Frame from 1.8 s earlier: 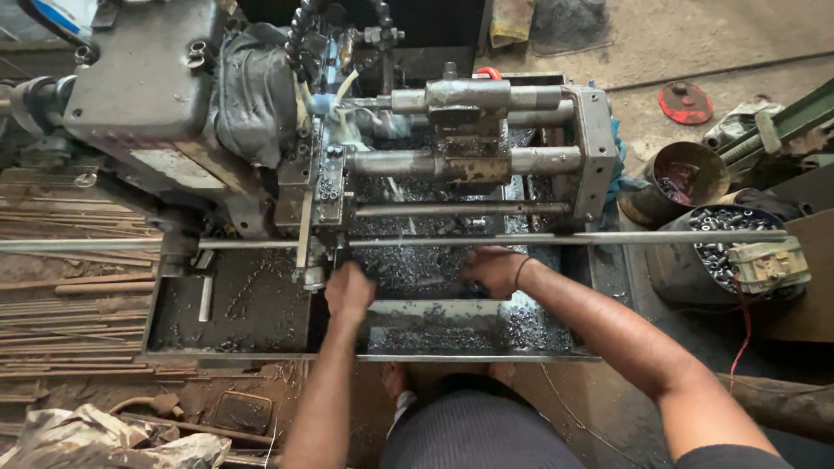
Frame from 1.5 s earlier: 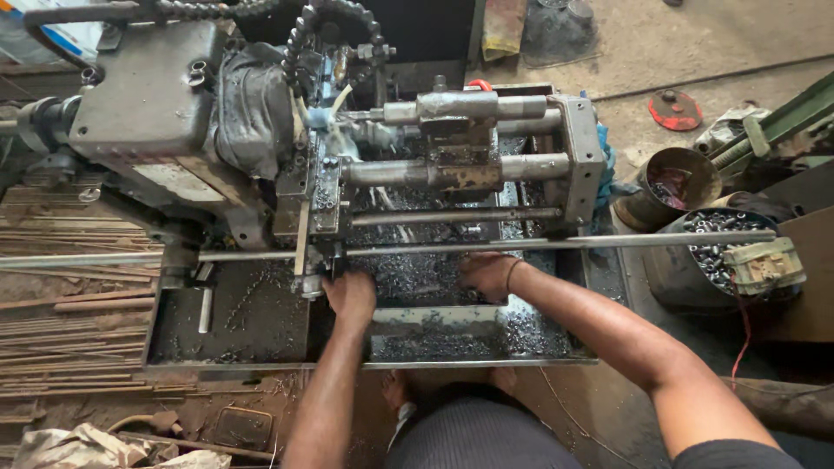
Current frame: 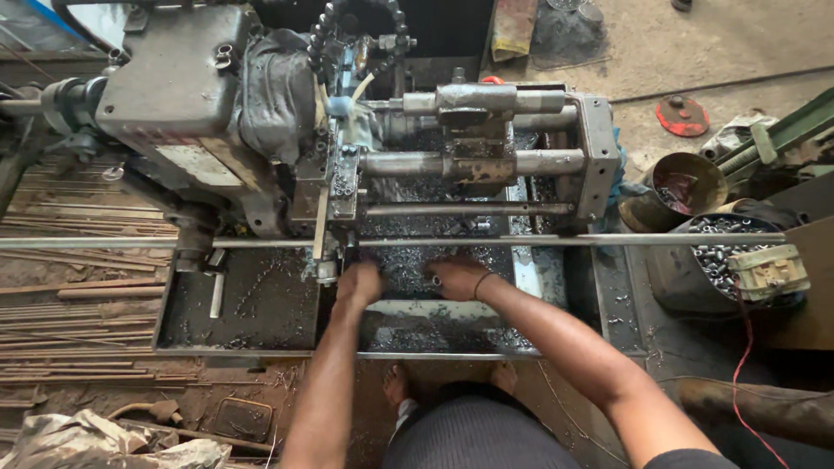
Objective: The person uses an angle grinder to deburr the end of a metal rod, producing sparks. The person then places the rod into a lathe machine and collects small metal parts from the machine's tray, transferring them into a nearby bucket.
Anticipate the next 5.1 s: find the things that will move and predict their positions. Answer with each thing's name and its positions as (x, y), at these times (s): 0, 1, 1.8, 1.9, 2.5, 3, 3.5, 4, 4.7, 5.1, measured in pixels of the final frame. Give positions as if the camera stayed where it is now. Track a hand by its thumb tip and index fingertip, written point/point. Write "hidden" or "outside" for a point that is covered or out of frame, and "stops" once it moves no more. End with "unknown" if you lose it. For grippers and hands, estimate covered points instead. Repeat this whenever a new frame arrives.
first handful of small metal sleeves: hidden hidden (385, 282) (389, 279) (393, 281) (396, 283) (397, 278) (404, 279) (478, 281) (560, 334)
left hand: (378, 268)/(376, 263) (377, 271)/(374, 276) (388, 252)/(392, 260) (401, 259)/(395, 259) (413, 294)/(403, 278) (396, 259)/(406, 268) (403, 262)/(409, 257) (402, 250)/(411, 259) (496, 294)/(493, 280) (581, 365)/(592, 340)
right hand: (438, 291)/(424, 273) (469, 287)/(466, 280) (463, 272)/(467, 268) (462, 274)/(464, 263) (443, 285)/(441, 271) (464, 278)/(466, 267) (469, 258)/(469, 257) (462, 269)/(472, 265) (495, 256)/(479, 253) (570, 318)/(555, 303)

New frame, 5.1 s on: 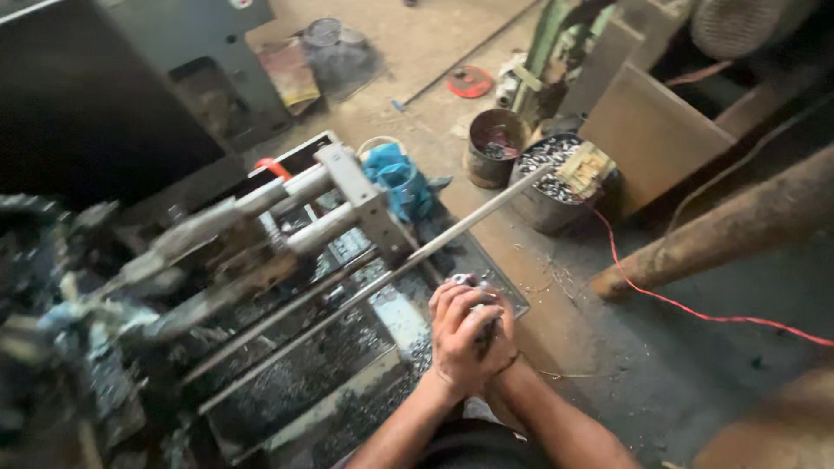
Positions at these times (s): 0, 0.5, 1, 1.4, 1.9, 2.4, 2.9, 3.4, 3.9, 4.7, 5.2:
first handful of small metal sleeves: (477, 313) (585, 162) hidden hidden hidden hidden hidden hidden hidden hidden hidden
left hand: (502, 331)/(494, 307) (418, 311)/(416, 302) (328, 399)/(320, 393) (321, 393)/(297, 385) (375, 334)/(376, 328) (355, 334)/(355, 328) (374, 318)/(371, 313) (364, 324)/(351, 324) (339, 337)/(328, 339) (340, 339)/(329, 338) (332, 322)/(325, 325)
right hand: (481, 290)/(463, 286) (612, 141)/(594, 139) (606, 123)/(584, 131) (581, 193)/(574, 194) (388, 325)/(371, 296) (391, 320)/(378, 307) (388, 319)/(377, 303) (377, 296)/(367, 288) (409, 304)/(386, 307) (359, 345)/(347, 312) (350, 332)/(341, 320)

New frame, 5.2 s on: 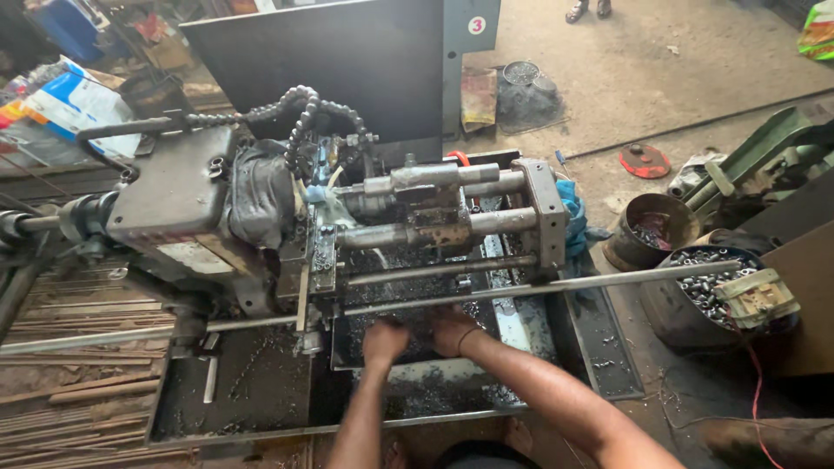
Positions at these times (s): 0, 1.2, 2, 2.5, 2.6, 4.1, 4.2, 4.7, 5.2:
second handful of small metal sleeves: hidden hidden (450, 347) (428, 344) (429, 350) (690, 213) (654, 223) hidden hidden
left hand: (410, 318)/(401, 318) (410, 314)/(410, 317) (419, 332)/(405, 335) (390, 325)/(394, 321) (394, 331)/(396, 326) (339, 398)/(329, 392) (339, 401)/(328, 395) (419, 358)/(420, 333) (418, 340)/(417, 326)
right hand: (421, 336)/(418, 321) (422, 335)/(430, 318) (425, 322)/(424, 329) (434, 317)/(417, 322) (438, 319)/(420, 323) outside/(789, 234) (810, 248)/(771, 246) (699, 336)/(681, 334) (435, 303)/(439, 280)

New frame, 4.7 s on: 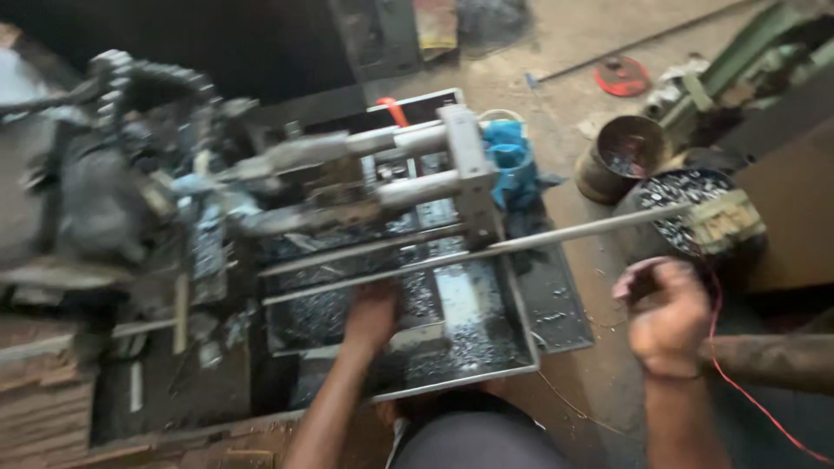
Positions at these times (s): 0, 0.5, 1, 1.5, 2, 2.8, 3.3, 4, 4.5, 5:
left hand: (395, 311)/(393, 288) (391, 295)/(390, 281) (369, 321)/(371, 309) (384, 295)/(384, 287) (393, 290)/(390, 280) (397, 282)/(390, 272) (405, 274)/(403, 270) (415, 281)/(411, 280) (437, 277)/(428, 276) (433, 256)/(421, 259)
right hand: (660, 271)/(644, 270) (404, 258)/(406, 234) (387, 229)/(389, 208) (389, 230)/(388, 210) (393, 254)/(392, 234) (393, 259)/(395, 242) (444, 296)/(441, 275) (429, 303)/(421, 271) (450, 286)/(428, 266) (445, 279)/(440, 244)

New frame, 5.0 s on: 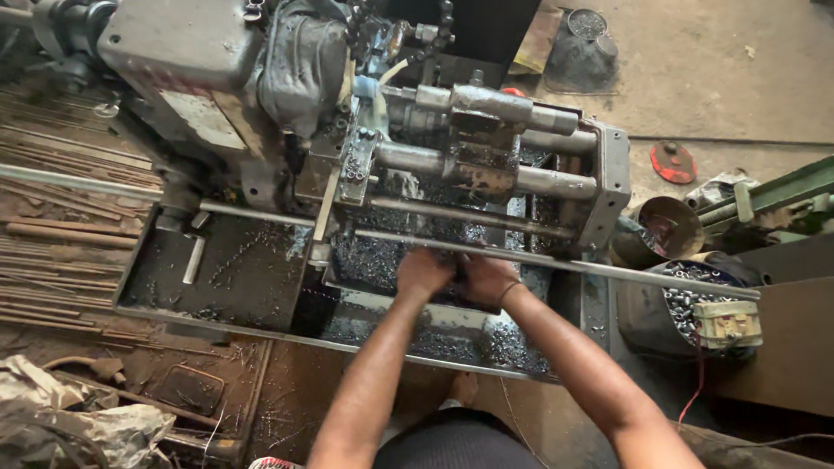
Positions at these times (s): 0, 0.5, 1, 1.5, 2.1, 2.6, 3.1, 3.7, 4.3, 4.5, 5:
third handful of small metal sleeves: hidden hidden hidden (415, 286) (398, 272) (406, 285) (408, 278) (400, 282) (432, 296) (443, 295) (463, 306)
left hand: (449, 257)/(435, 255) (440, 243)/(436, 246) (433, 265)/(424, 261) (396, 258)/(406, 268) (411, 262)/(411, 258) (413, 265)/(417, 262) (401, 262)/(408, 265) (395, 265)/(409, 266) (399, 278)/(407, 277) (401, 281)/(406, 276) (408, 283)/(409, 277)
right hand: (451, 282)/(458, 248) (441, 285)/(441, 262) (466, 303)/(441, 287) (449, 295)/(441, 272) (463, 303)/(435, 277) (450, 288)/(430, 276) (457, 288)/(430, 272) (460, 286)/(444, 280) (447, 281)/(442, 279) (468, 261)/(452, 265) (493, 280)/(474, 271)

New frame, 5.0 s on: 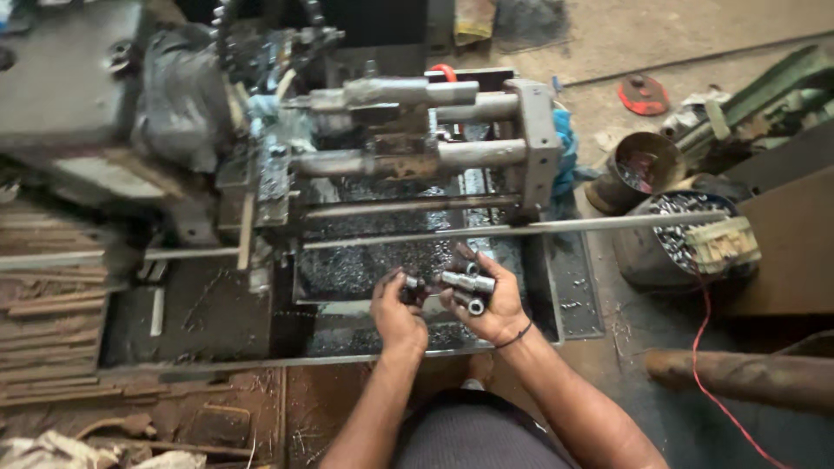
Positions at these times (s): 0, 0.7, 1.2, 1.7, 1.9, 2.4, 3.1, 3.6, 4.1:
third handful of small metal sleeves: (459, 287) (526, 299) (626, 340) (699, 136) hidden hidden hidden hidden hidden
metal tray of shavings: (382, 233) (382, 233) (382, 233) (382, 233) (382, 233) (382, 233) (391, 240) (402, 275) (382, 278)
left hand: (402, 276)/(401, 270) (539, 312)/(547, 284) (643, 342)/(651, 323) (680, 155)/(672, 110) (561, 179)/(558, 150) (328, 289)/(318, 281) (378, 306)/(357, 302) (399, 336)/(370, 338) (393, 359)/(377, 354)
right hand: (482, 254)/(461, 250) (548, 295)/(526, 274) (651, 343)/(626, 309) (772, 164)/(754, 165) (754, 201)/(743, 198) (727, 256)/(725, 249) (429, 297)/(439, 288) (448, 292)/(463, 290) (390, 209)/(401, 202)

